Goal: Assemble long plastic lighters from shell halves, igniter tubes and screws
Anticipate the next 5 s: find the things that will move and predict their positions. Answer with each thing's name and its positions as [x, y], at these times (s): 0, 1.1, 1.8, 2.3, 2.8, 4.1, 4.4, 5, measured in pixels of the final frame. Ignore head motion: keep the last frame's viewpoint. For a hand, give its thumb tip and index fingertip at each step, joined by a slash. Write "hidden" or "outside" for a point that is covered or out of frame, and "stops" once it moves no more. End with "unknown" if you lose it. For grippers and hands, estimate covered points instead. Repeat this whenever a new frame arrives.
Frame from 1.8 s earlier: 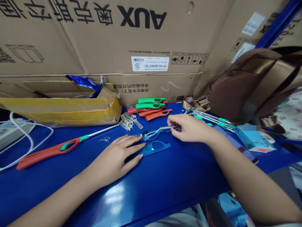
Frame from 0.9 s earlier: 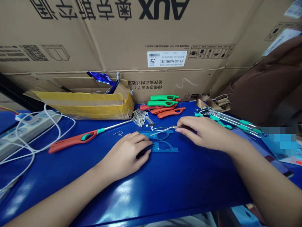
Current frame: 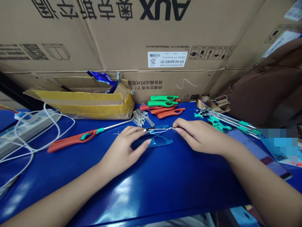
metal igniter tube with white wires: [176, 129] [174, 136] [175, 141] [175, 141] [175, 142] [176, 146] [177, 147] [176, 142]
left hand: [150, 141]/[151, 134] [149, 131]/[144, 138] [151, 140]/[148, 147] [151, 142]/[148, 146] [153, 145]/[148, 143] [154, 147]/[149, 147] stops
right hand: [176, 131]/[176, 133] [173, 137]/[172, 140] [173, 141]/[175, 144] [174, 142]/[174, 144] [174, 143]/[174, 146] [175, 147]/[176, 151] [175, 148]/[175, 150] [174, 144]/[173, 146]

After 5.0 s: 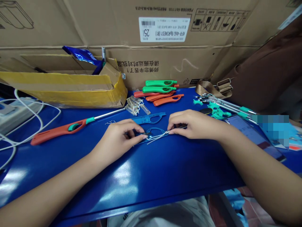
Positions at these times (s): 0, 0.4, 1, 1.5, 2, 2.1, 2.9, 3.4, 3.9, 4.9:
metal igniter tube with white wires: [173, 131] [172, 129] [173, 132] [173, 136] [171, 136] [172, 136] [172, 135] [174, 139] stops
blue lighter shell half, open side up: [150, 137] [150, 137] [150, 137] [150, 139] [149, 139] [149, 139] [149, 139] [149, 142] stops
left hand: [147, 136]/[145, 134] [147, 135]/[145, 134] [146, 137]/[147, 135] [146, 138]/[149, 136] [145, 138]/[149, 137] [145, 138]/[148, 137] [146, 137]/[149, 136] [147, 139]/[152, 137] [147, 146]/[152, 133] [148, 146]/[152, 134]
right hand: [171, 132]/[170, 134] [170, 130]/[166, 133] [169, 133]/[169, 135] [168, 138]/[164, 138] [162, 144]/[160, 143] [162, 143]/[159, 143] [163, 144]/[162, 146] [155, 138]/[150, 135] [156, 138]/[149, 139] [155, 139]/[150, 140]

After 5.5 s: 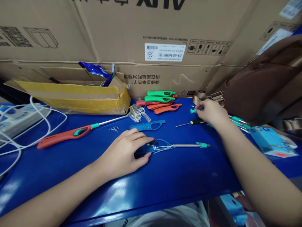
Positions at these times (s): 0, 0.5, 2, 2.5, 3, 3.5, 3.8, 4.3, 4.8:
teal plastic trigger: [194, 111] [185, 108] [153, 139] [154, 141] [153, 140] [153, 140] [153, 140] [153, 139] [158, 141]
left hand: [150, 152]/[156, 141] [149, 147]/[154, 139] [150, 142]/[150, 144] [152, 143]/[152, 144] [151, 142]/[151, 144] [151, 143]/[150, 144] [151, 143]/[151, 144] [151, 142]/[150, 144] [149, 147]/[152, 142]
right hand: [198, 112]/[196, 111] [189, 111]/[190, 113] [179, 143]/[175, 146] [179, 144]/[180, 151] [176, 146]/[171, 146] [171, 145]/[174, 146] [170, 145]/[172, 145] [160, 143]/[157, 141] [167, 141]/[167, 146]

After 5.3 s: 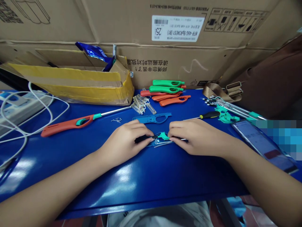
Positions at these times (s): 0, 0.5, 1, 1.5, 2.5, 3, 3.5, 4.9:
teal plastic trigger: [163, 136] [163, 138] [161, 137] [160, 137] [162, 141] [162, 142] stops
left hand: [153, 139]/[156, 138] [153, 139]/[156, 139] [152, 139]/[156, 137] [153, 139]/[156, 139] [154, 144]/[161, 137] [156, 142]/[160, 138] [158, 145]/[160, 140] [157, 152]/[160, 153]
right hand: [172, 138]/[174, 142] [173, 138]/[176, 144] [171, 137]/[172, 143] [171, 138]/[172, 143] [173, 141]/[169, 147] [168, 141]/[170, 145] [163, 145]/[169, 145] [174, 147]/[175, 148]

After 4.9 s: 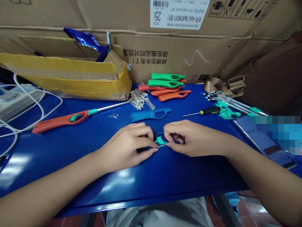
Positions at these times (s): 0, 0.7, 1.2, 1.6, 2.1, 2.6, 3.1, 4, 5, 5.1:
small clear gas tank: hidden hidden hidden hidden hidden hidden hidden [133, 105] [136, 106] [138, 111]
left hand: [156, 149]/[159, 150] [156, 148]/[161, 149] [156, 146]/[159, 148] [156, 145]/[159, 147] [155, 145]/[160, 145] [148, 129]/[152, 127] [130, 111]/[136, 105] [131, 110]/[136, 107] [141, 111]/[141, 107] [145, 115]/[144, 111]
right hand: [173, 143]/[175, 145] [177, 143]/[173, 147] [176, 142]/[173, 146] [173, 142]/[172, 146] [170, 143]/[168, 143] [169, 143]/[156, 135] [169, 143]/[162, 142] [167, 142]/[165, 143] stops

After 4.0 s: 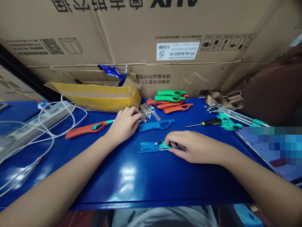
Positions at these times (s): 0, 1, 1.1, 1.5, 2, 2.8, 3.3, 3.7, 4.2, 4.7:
small clear gas tank: [143, 117] [146, 118] [147, 121] [153, 131] [155, 137] [153, 135] [154, 139] [154, 142] stops
left hand: [141, 120]/[144, 118] [150, 122]/[149, 119] [152, 125]/[152, 121] [160, 132]/[160, 134] [164, 138]/[164, 145] [159, 130]/[160, 136] [161, 136]/[160, 143] [161, 139]/[162, 144] [161, 139]/[162, 142] [160, 142]/[162, 140]
right hand: [172, 149]/[169, 150] [171, 150]/[167, 149] [171, 150]/[167, 149] [169, 145]/[163, 141] [170, 141]/[164, 137] [167, 150]/[164, 150] [164, 146]/[165, 146] stops

